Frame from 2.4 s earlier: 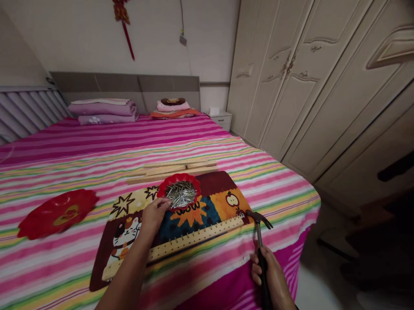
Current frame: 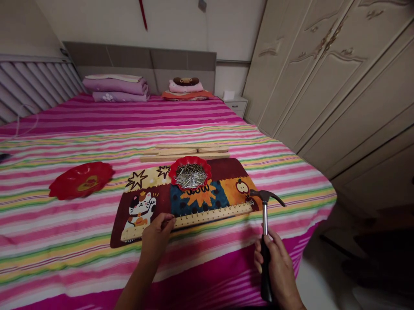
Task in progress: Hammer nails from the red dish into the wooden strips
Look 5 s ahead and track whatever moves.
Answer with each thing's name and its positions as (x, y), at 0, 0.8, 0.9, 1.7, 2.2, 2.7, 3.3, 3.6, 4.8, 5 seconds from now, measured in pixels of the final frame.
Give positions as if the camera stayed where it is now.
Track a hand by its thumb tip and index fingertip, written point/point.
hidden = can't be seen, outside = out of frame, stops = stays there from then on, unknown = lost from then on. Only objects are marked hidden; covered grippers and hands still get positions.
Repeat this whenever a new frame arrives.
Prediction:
claw hammer with black grip: (265, 236) (194, 235) (194, 234) (267, 233) (267, 232) (267, 235) (267, 236) (267, 237) (187, 236) (188, 235)
small steel nail: hidden hidden hidden hidden hidden (166, 193) (167, 218) (167, 219) (169, 222) (170, 221)
left hand: (174, 219)/(174, 220) (173, 221)/(172, 226) (173, 221)/(172, 226) (176, 188)/(178, 187) (182, 182)/(183, 186) (170, 196)/(166, 195) (168, 217)/(167, 218) (167, 220)/(167, 220) (167, 221)/(168, 226) (167, 221)/(169, 224)
right hand: (263, 235)/(262, 227) (201, 251)/(190, 229) (201, 251)/(189, 232) (267, 231)/(265, 233) (268, 230)/(265, 231) (266, 230)/(264, 231) (266, 231)/(266, 233) (266, 232)/(266, 234) (194, 252)/(183, 233) (196, 250)/(185, 227)

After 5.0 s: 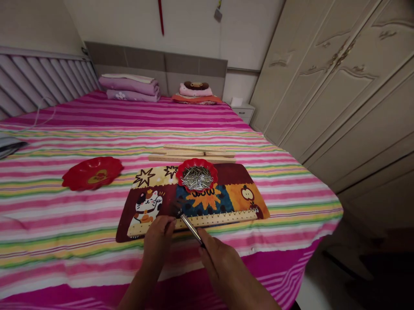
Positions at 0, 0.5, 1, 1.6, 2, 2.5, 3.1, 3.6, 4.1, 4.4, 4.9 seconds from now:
claw hammer with black grip: (195, 235) (260, 236) (271, 243) (272, 244) (272, 247) (271, 246) (272, 247) (214, 240) (190, 235) (194, 232) (276, 243)
small steel nail: hidden hidden hidden (189, 180) (168, 204) (164, 216) (168, 220) (169, 222) (169, 222) (169, 222) hidden
left hand: (173, 220)/(174, 223) (169, 219)/(172, 217) (191, 184)/(192, 186) (189, 181)/(189, 180) (169, 206)/(167, 202) (168, 216)/(164, 214) (168, 221)/(167, 221) (168, 221)/(169, 224) (168, 222)/(169, 227) (168, 222)/(168, 226) (166, 203)/(168, 202)
right hand: (202, 251)/(192, 228) (261, 237)/(259, 228) (271, 243)/(270, 243) (273, 242)/(271, 244) (270, 242)/(271, 247) (270, 243)/(271, 249) (269, 245)/(269, 245) (219, 252)/(211, 236) (196, 248)/(185, 228) (201, 248)/(192, 226) (275, 242)/(273, 238)

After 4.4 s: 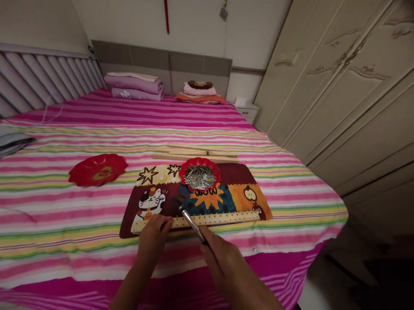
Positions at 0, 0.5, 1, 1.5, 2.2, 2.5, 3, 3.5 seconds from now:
claw hammer with black grip: (197, 231) (279, 245) (274, 246) (274, 246) (274, 249) (274, 249) (275, 252) (196, 240)
small steel nail: hidden hidden hidden (195, 177) (161, 213) (163, 215) (165, 220) (165, 222)
left hand: (171, 220)/(171, 224) (169, 202)/(171, 200) (202, 183)/(200, 183) (196, 176)/(195, 178) (164, 215)/(160, 213) (163, 216)/(160, 214) (164, 221)/(163, 220) (163, 222)/(164, 225)
right hand: (204, 247)/(195, 225) (278, 244)/(275, 240) (276, 245)/(271, 242) (275, 245)/(271, 243) (271, 245)/(272, 248) (271, 246)/(272, 250) (273, 248)/(273, 242) (202, 256)/(193, 236)

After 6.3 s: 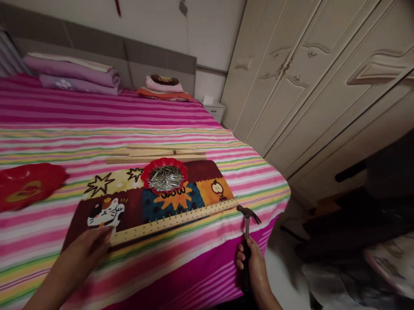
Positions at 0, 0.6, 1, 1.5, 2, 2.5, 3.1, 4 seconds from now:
claw hammer with black grip: (246, 242) (246, 237) (246, 237) (245, 240) (244, 240) (245, 240) (198, 239) (166, 241)
small steel nail: hidden hidden (163, 178) (131, 218) (139, 223) (141, 225) (143, 227) (142, 228)
right hand: (246, 237)/(246, 239) (245, 236)/(245, 239) (246, 235)/(246, 239) (243, 237)/(245, 240) (242, 237)/(243, 239) (242, 238)/(244, 239) (201, 245)/(197, 230) (172, 252)/(162, 230)

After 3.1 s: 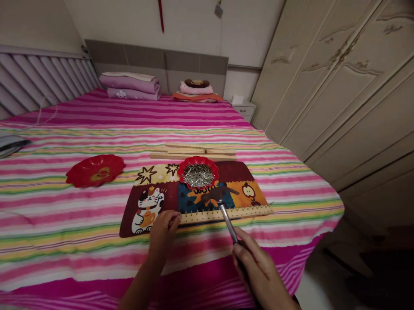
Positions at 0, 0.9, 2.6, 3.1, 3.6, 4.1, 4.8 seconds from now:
claw hammer with black grip: (234, 238) (202, 232) hidden (265, 266) (238, 254) (207, 239) (194, 236)
small steel nail: hidden hidden (187, 177) (170, 211) (172, 215) stops
left hand: (179, 216)/(179, 217) (179, 216)/(180, 218) (189, 177)/(188, 179) (171, 212)/(168, 212) (172, 216)/(171, 215) (172, 217)/(173, 218) (172, 218)/(171, 223)
right hand: (238, 243)/(230, 229) (208, 243)/(199, 221) unknown

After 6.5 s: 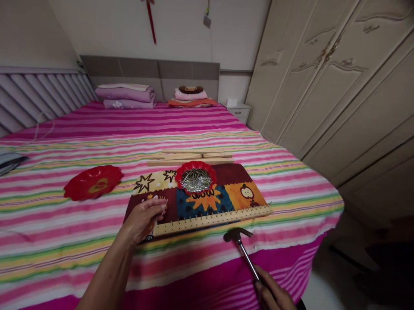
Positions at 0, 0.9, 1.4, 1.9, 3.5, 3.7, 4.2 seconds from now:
claw hammer with black grip: (252, 268) (253, 271) (239, 266) (187, 243) hidden hidden hidden
small steel nail: (166, 204) (163, 221) (165, 223) (164, 226) hidden hidden hidden
left hand: (168, 206)/(166, 202) (165, 220)/(161, 220) (164, 224)/(163, 224) (164, 227)/(162, 230) (189, 186)/(189, 189) (190, 186)/(190, 190) (174, 193)/(177, 191)
right hand: (259, 281)/(251, 264) (257, 281)/(250, 265) (245, 281)/(237, 260) (191, 254)/(181, 241) unknown

